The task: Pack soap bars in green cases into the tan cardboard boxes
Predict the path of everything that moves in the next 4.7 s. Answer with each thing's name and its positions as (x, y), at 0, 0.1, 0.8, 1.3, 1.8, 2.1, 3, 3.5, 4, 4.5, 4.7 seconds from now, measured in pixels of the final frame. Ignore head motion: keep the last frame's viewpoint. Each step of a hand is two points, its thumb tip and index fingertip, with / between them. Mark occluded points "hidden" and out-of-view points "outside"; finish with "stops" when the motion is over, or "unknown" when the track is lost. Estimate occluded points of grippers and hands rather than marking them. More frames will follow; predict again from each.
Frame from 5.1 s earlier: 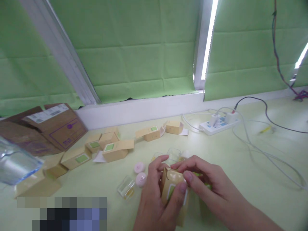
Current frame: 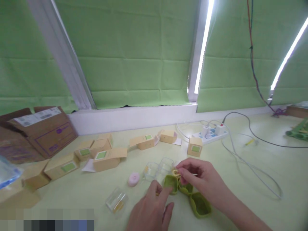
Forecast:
pale pink soap bar: hidden hidden (162, 204) (156, 196) (156, 196) (155, 193) (156, 196) (157, 198) (153, 193) (153, 196) (154, 197)
green soap case cap: (171, 184) (170, 190) (168, 188) (168, 187) (171, 191) (172, 190) (173, 190) (173, 191) (175, 189) (178, 190) (180, 189)
yellow hanging loop: (176, 173) (174, 172) (171, 185) (173, 183) (176, 190) (175, 187) hidden hidden hidden hidden hidden
left hand: (164, 204)/(173, 193) (163, 205)/(171, 200) (167, 197)/(167, 176) (178, 196)/(171, 179) (181, 206)/(173, 178) (180, 202)/(170, 180) (183, 205)/(175, 181) (182, 207)/(175, 181) (174, 196)/(169, 176) (174, 193)/(172, 182) (171, 191)/(171, 183)
right hand: (178, 170)/(177, 172) (176, 172)/(175, 173) (173, 188)/(168, 189) (172, 186)/(168, 187) (178, 194)/(175, 196) (178, 191)/(176, 200) (175, 194)/(174, 195) (174, 193)/(175, 208) (171, 216)/(165, 174) (174, 209)/(169, 181) (175, 206)/(171, 178)

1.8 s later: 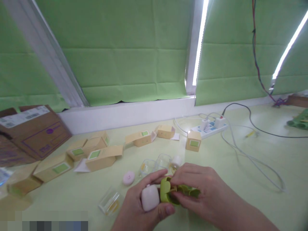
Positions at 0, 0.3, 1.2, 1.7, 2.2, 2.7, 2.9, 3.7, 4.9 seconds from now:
pale pink soap bar: (150, 198) (149, 195) (150, 198) (152, 200) (146, 196) (147, 198) (148, 198) (142, 184) (166, 185)
green soap case cap: (167, 191) (167, 190) (168, 190) (169, 191) (170, 189) (174, 191) (176, 189) (174, 187) (157, 223)
left hand: (177, 208)/(169, 177) (175, 203)/(166, 179) (178, 206)/(170, 180) (178, 208)/(171, 179) (168, 199)/(164, 175) (170, 194)/(167, 182) (167, 191)/(166, 183) (143, 174)/(147, 166) (154, 173)/(170, 185)
right hand: (174, 193)/(171, 197) (174, 191)/(171, 201) (171, 194)/(170, 196) (169, 194)/(170, 209) (166, 218)/(159, 174) (170, 211)/(164, 182) (170, 207)/(166, 178) (169, 202)/(162, 175) (169, 201)/(159, 179)

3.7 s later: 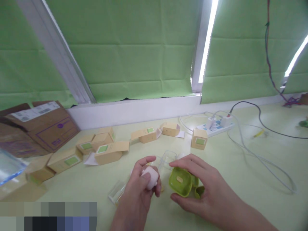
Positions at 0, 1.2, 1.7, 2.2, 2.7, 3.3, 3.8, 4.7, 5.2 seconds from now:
pale pink soap bar: (150, 177) (173, 179) (167, 198) (187, 171) (191, 183) (193, 171) (183, 166) (177, 174) (175, 176)
green soap case cap: (181, 182) (165, 215) (155, 205) (160, 182) (177, 196) (168, 187) (166, 176) stops
yellow hanging loop: (180, 180) hidden hidden (157, 182) (160, 183) (165, 185) (162, 183) (157, 178) (158, 179)
left hand: (151, 168)/(154, 161) (161, 167)/(176, 179) (160, 180)/(161, 180) (151, 165)/(160, 167) (166, 178)/(179, 179) (158, 168)/(168, 169) (163, 170)/(166, 161) (174, 184)/(168, 163) (177, 185)/(167, 166)
right hand: (176, 196)/(169, 169) (177, 194)/(167, 173) (165, 214)/(163, 195) (180, 173)/(178, 170) (174, 198)/(170, 192) (185, 173)/(179, 165) (178, 169)/(175, 159) (174, 179)/(178, 168) (173, 182)/(176, 176)

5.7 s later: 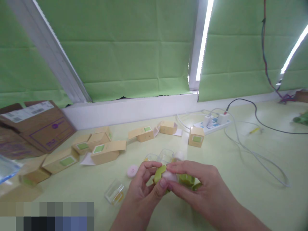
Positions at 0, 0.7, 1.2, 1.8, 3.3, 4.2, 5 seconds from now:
pale pink soap bar: (169, 176) (174, 178) (175, 182) (172, 173) (163, 172) (170, 178) (149, 163)
green soap case cap: (160, 175) (167, 184) (170, 189) (167, 182) (155, 173) (164, 178) (140, 165)
yellow hanging loop: hidden hidden hidden hidden (146, 172) (156, 176) hidden
clear case cover with yellow sticker: (166, 156) (166, 156) (166, 156) (166, 156) (175, 171) (174, 179) (179, 170)
left hand: (167, 177)/(163, 169) (166, 176)/(170, 164) (165, 178)/(170, 166) (174, 185)/(163, 170) (157, 168)/(155, 160) (165, 177)/(163, 167) (145, 162)/(144, 168)
right hand: (168, 184)/(165, 175) (174, 185)/(167, 180) (176, 186)/(166, 182) (175, 178)/(165, 165) (179, 182)/(168, 157) (172, 195)/(167, 167) (176, 184)/(173, 162)

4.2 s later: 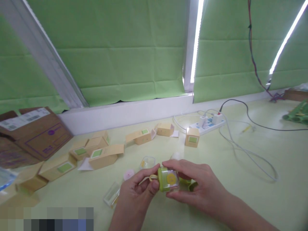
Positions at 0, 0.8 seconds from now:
pale pink soap bar: (167, 179) (147, 165)
green soap case cap: (162, 179) (138, 167)
clear case cover with yellow sticker: (171, 180) (175, 171)
left hand: (162, 177)/(160, 169) (143, 165)/(142, 170)
right hand: (169, 195)/(163, 168) (173, 184)/(170, 163)

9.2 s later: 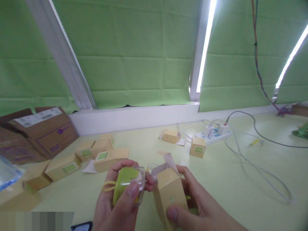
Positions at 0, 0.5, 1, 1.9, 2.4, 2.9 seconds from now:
pale pink soap bar: (137, 184) (139, 177) hidden hidden hidden hidden
green soap case cap: (124, 185) (126, 180) (132, 179) (141, 179) (147, 174) (160, 186)
yellow hanging loop: (108, 186) (117, 173) (123, 173) (133, 172) (138, 166) (158, 182)
clear case cover with yellow sticker: (137, 185) (142, 178) hidden hidden (153, 186) hidden
tan cardboard box with open flap: (170, 194) (172, 196) (176, 201) (168, 203) (174, 196) (178, 204)
left hand: (139, 177)/(133, 166) (143, 173)/(130, 159) unknown
right hand: (169, 215)/(166, 170) (181, 202)/(167, 172) (186, 191)/(168, 180) (179, 204)/(162, 182) (184, 188)/(167, 177) (185, 185)/(167, 184)

